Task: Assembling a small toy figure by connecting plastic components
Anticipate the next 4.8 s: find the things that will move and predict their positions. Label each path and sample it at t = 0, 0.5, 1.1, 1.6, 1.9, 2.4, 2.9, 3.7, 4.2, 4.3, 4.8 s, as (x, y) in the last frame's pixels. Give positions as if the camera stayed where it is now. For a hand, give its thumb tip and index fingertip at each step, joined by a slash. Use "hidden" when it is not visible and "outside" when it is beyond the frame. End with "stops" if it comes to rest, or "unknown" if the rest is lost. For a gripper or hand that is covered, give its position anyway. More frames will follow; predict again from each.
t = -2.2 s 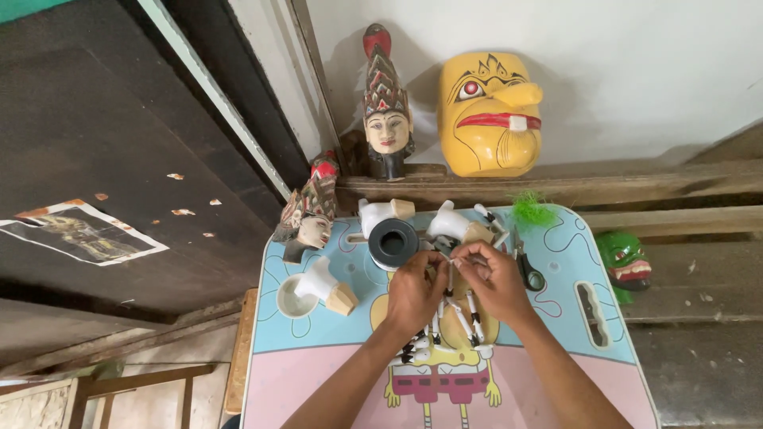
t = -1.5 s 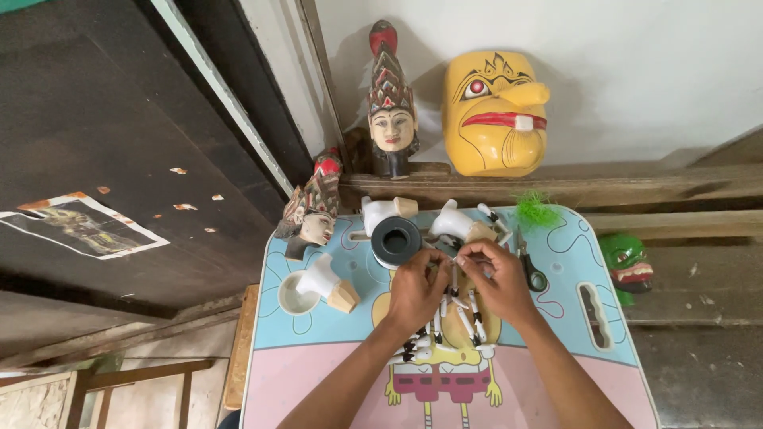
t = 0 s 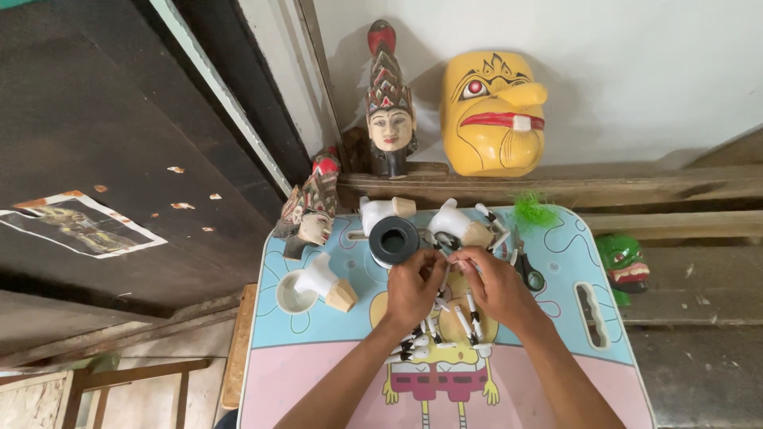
left hand: (441, 264)/(444, 261) (443, 262)/(445, 259) (444, 261)/(443, 250) (456, 263)/(446, 251) (458, 265)/(451, 254) (460, 264)/(452, 252) (462, 270)/(452, 253) (452, 270)/(446, 259) (447, 271)/(442, 264) (449, 271)/(446, 264) (453, 270)/(446, 265)
right hand: (458, 263)/(452, 258) (457, 269)/(451, 262) (468, 258)/(462, 253) (475, 253)/(475, 250) (471, 272)/(463, 234) (463, 260)/(453, 256) (463, 263)/(455, 259) (461, 269)/(456, 265) (467, 261)/(459, 263) (466, 263)/(458, 266) (470, 258)/(464, 261)

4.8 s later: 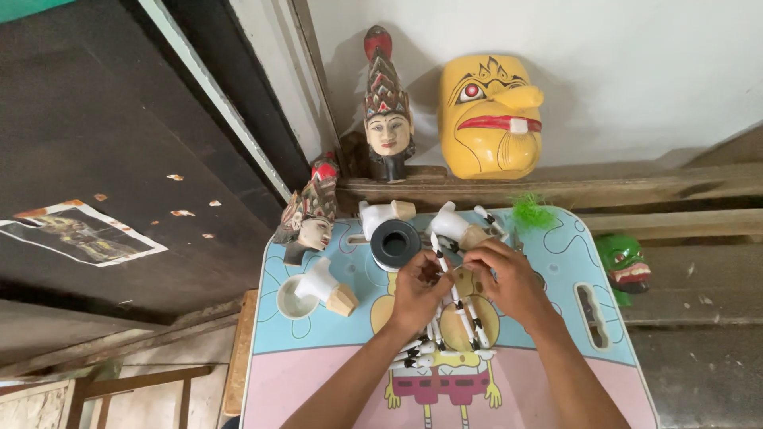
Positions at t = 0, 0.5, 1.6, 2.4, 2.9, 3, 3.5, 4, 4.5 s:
black-handled scissors: (523, 259) (518, 265) (524, 252) (498, 257) (498, 255) (500, 258) (525, 247) (480, 297) (477, 295)
green fluffy tuft: (533, 213) (533, 213) (531, 209) (470, 210) (494, 214) (496, 213) (539, 217) stops
left hand: (454, 272)/(446, 267) (454, 274)/(443, 270) (465, 284)/(452, 270) (460, 274)/(445, 263) (457, 270)/(442, 259) (456, 268)/(442, 258) (455, 267)/(441, 257) (455, 268)/(442, 257) (460, 273)/(449, 261)
right hand: (470, 260)/(465, 263) (532, 247)/(533, 233) (527, 271)/(529, 239) (501, 272)/(493, 251) (492, 272)/(495, 235) (492, 270)/(493, 231) (514, 254)/(521, 216) (477, 331)/(463, 248) (474, 328)/(462, 239)

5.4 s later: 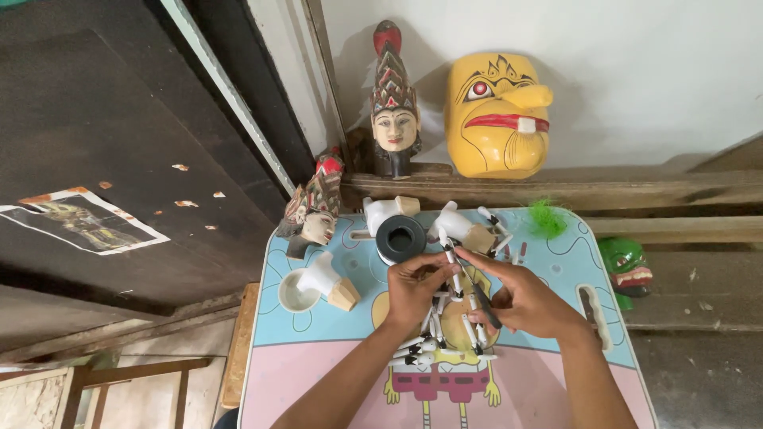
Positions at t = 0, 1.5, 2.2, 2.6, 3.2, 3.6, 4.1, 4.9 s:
black-handled scissors: (478, 292) (478, 291) (480, 292) (482, 293) (480, 290) (476, 289) (476, 288) (490, 260)
right hand: (471, 319)/(459, 252) (475, 323)/(465, 262) (471, 323)/(459, 259) (474, 322)/(463, 264) (477, 320)/(462, 264) (473, 319)/(461, 264) (470, 317)/(458, 263) (479, 289)/(482, 236)

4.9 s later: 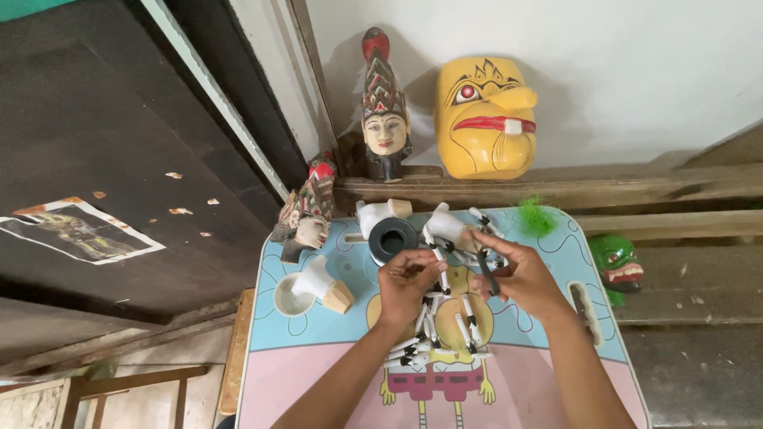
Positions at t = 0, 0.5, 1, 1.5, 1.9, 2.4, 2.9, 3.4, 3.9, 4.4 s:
white and black jointed puppet arm: (440, 260) (440, 257) (442, 258) (440, 263) (440, 254) (465, 254) stops
black-handled scissors: (482, 260) (496, 246) (473, 253) (470, 257) (480, 262) (496, 253) (501, 253) (486, 249) (471, 251) (511, 247)
left hand: (451, 264)/(436, 252) (451, 265)/(439, 252) (450, 264)/(442, 251) (450, 267)/(437, 258) (450, 262)/(439, 256) (443, 262)/(436, 246) (444, 263)/(441, 246) (473, 288)/(459, 247) (464, 285)/(459, 254) (447, 264)/(449, 247)
right hand: (471, 288)/(474, 236) (478, 262)/(500, 218) (454, 268)/(485, 217) (451, 280)/(470, 228) (463, 280)/(474, 237) (492, 266)/(490, 234) (501, 269)/(496, 234) (473, 269)/(488, 224) (455, 284)/(461, 245) (511, 262)/(512, 243)

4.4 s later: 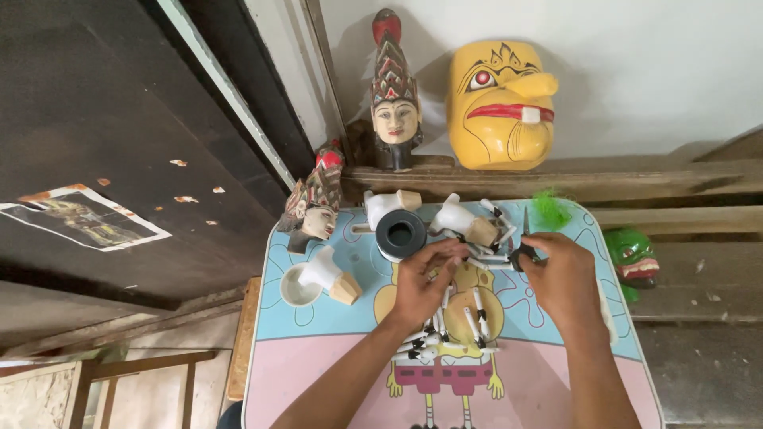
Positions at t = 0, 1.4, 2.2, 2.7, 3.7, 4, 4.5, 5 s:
left hand: (458, 258)/(460, 241) (430, 250)/(441, 244) (456, 255)/(462, 241) (455, 253)/(453, 247) (468, 269)/(458, 239) (467, 267)/(470, 256) (462, 267)/(466, 258) (460, 262)/(463, 258)
right hand: (523, 256)/(525, 237) (473, 256)/(468, 256) (468, 255)/(462, 261) (461, 260)/(456, 253) (471, 251)/(470, 253) (470, 253)/(469, 257) (467, 259)/(466, 263) (466, 253)/(466, 252)

